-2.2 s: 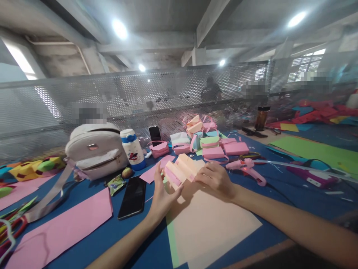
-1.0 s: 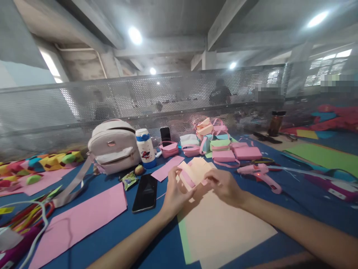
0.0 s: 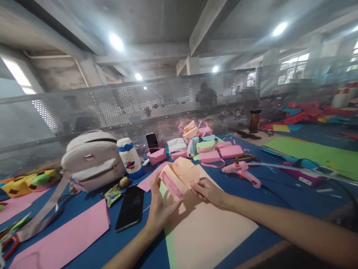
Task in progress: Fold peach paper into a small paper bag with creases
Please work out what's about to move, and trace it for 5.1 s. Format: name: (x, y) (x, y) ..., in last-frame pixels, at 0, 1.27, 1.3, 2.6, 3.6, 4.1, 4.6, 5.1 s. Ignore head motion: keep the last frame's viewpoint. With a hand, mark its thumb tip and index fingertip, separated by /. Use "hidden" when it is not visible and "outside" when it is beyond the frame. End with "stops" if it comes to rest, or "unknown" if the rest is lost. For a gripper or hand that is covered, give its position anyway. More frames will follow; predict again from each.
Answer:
small peach paper bag with pink strap: (178, 178) (179, 178) (179, 178) (178, 178) (172, 174) (175, 177) stops
left hand: (182, 195)/(162, 171) (180, 195)/(161, 173) (180, 195)/(161, 173) (180, 194)/(161, 173) (176, 188)/(156, 170) (164, 182)/(158, 168) stops
right hand: (188, 184)/(199, 196) (188, 185)/(199, 197) (188, 185)/(199, 197) (189, 184)/(200, 196) (189, 181)/(191, 191) (188, 192)/(187, 186) (188, 190)/(189, 188) (187, 192)/(187, 195)

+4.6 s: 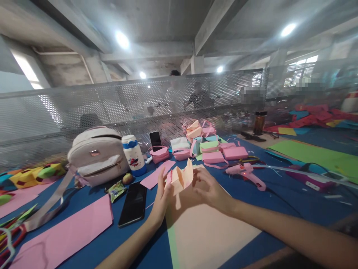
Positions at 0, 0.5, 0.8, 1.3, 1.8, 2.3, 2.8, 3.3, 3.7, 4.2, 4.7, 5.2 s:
small peach paper bag with pink strap: (181, 177) (181, 176) (179, 176) (183, 180) (187, 183) (192, 184) (192, 187) (192, 188) stops
left hand: (168, 181)/(165, 167) (169, 180)/(165, 168) (169, 181)/(162, 167) (182, 195)/(168, 174) (183, 195)/(175, 174) (184, 197)/(201, 203) (184, 198)/(202, 202) (183, 199)/(198, 197) (184, 196)/(190, 184) (205, 212)/(193, 184) (187, 198)/(187, 181) (189, 200)/(186, 179)
right hand: (192, 188)/(193, 187) (191, 191)/(190, 194) (190, 194)/(192, 197) (194, 179)/(190, 174) (199, 171)/(196, 168) (201, 173)/(198, 173) (200, 171)/(198, 175) stops

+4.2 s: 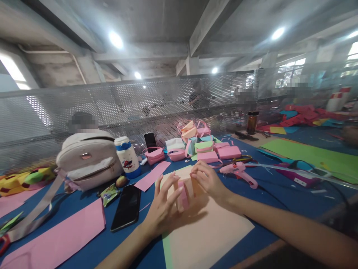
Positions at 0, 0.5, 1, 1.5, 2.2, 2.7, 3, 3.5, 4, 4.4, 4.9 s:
small peach paper bag with pink strap: (185, 191) (184, 191) (184, 190) (184, 191) (184, 190) (173, 182) (168, 176) (175, 181) (176, 184) stops
left hand: (198, 212)/(186, 185) (181, 200)/(180, 182) (183, 201)/(179, 180) (183, 204)/(178, 179) (184, 206)/(174, 177) (152, 176)/(162, 168) (154, 177)/(169, 171) (179, 194)/(165, 169) (181, 198)/(170, 176) (181, 198)/(171, 185) (181, 199)/(175, 185)
right hand: (191, 172)/(193, 178) (191, 175)/(192, 178) (191, 173)/(193, 178) (191, 172)/(192, 178) (192, 171)/(192, 176) (191, 180)/(189, 168) (189, 187)/(183, 180) (188, 184)/(183, 172) (185, 196)/(177, 181) stops

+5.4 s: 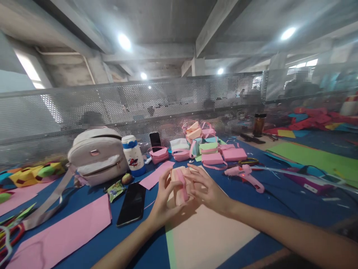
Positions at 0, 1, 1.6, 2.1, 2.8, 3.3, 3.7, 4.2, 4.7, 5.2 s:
small peach paper bag with pink strap: (180, 185) (183, 186) (183, 184) (179, 180) (185, 190) (184, 192) (186, 194) (188, 199) (181, 184) (181, 184)
left hand: (187, 201)/(184, 186) (187, 201)/(185, 186) (186, 200)/(184, 186) (180, 189)/(175, 179) (176, 185)/(183, 177) (181, 193)/(184, 180) (186, 201)/(188, 189) (183, 188)/(188, 178) (182, 187)/(179, 178) (183, 188)/(179, 177)
right hand: (189, 192)/(184, 176) (189, 189)/(189, 169) (190, 187)/(190, 175) (191, 194)/(185, 172) (193, 197)/(185, 183) (192, 197)/(184, 187) (192, 196)/(185, 181) (195, 191)/(184, 185) (205, 179)/(188, 167) (189, 193)/(184, 175)

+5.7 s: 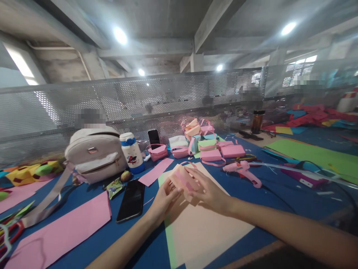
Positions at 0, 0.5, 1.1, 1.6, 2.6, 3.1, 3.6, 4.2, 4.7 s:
small peach paper bag with pink strap: (184, 183) (185, 184) (185, 183) (184, 184) (175, 187) (180, 179) (181, 156) (176, 129) (205, 114)
left hand: (184, 186)/(183, 173) (185, 189)/(177, 168) (185, 187)/(179, 170) (181, 184)/(176, 169) (169, 178)/(173, 170) (160, 177)/(168, 176) (162, 176)/(171, 174) (169, 177)/(175, 174) (170, 177)/(175, 173)
right hand: (187, 193)/(183, 169) (187, 195)/(182, 170) (188, 193)/(182, 170) (187, 190)/(183, 171) (188, 176)/(186, 165) (174, 160)/(166, 151) (172, 140)/(172, 135) (173, 115)/(174, 112) (198, 104)/(200, 101)

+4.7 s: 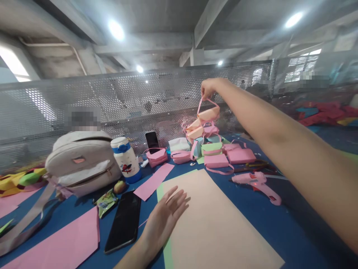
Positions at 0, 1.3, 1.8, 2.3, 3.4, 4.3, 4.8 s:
small peach paper bag with pink strap: (209, 114) (210, 128) (213, 132) (217, 138) (228, 140) stops
large peach paper sheet: (213, 227) (213, 227) (213, 227) (213, 227) (209, 230) (205, 208) (182, 185)
left hand: (170, 193)/(177, 187) (170, 194)/(178, 187) (170, 195)/(178, 187) (173, 198)/(181, 192) (172, 189)/(172, 183) (159, 166)/(160, 164) (139, 137)/(140, 133)
right hand: (201, 102)/(204, 99) (206, 113)/(207, 112) unknown

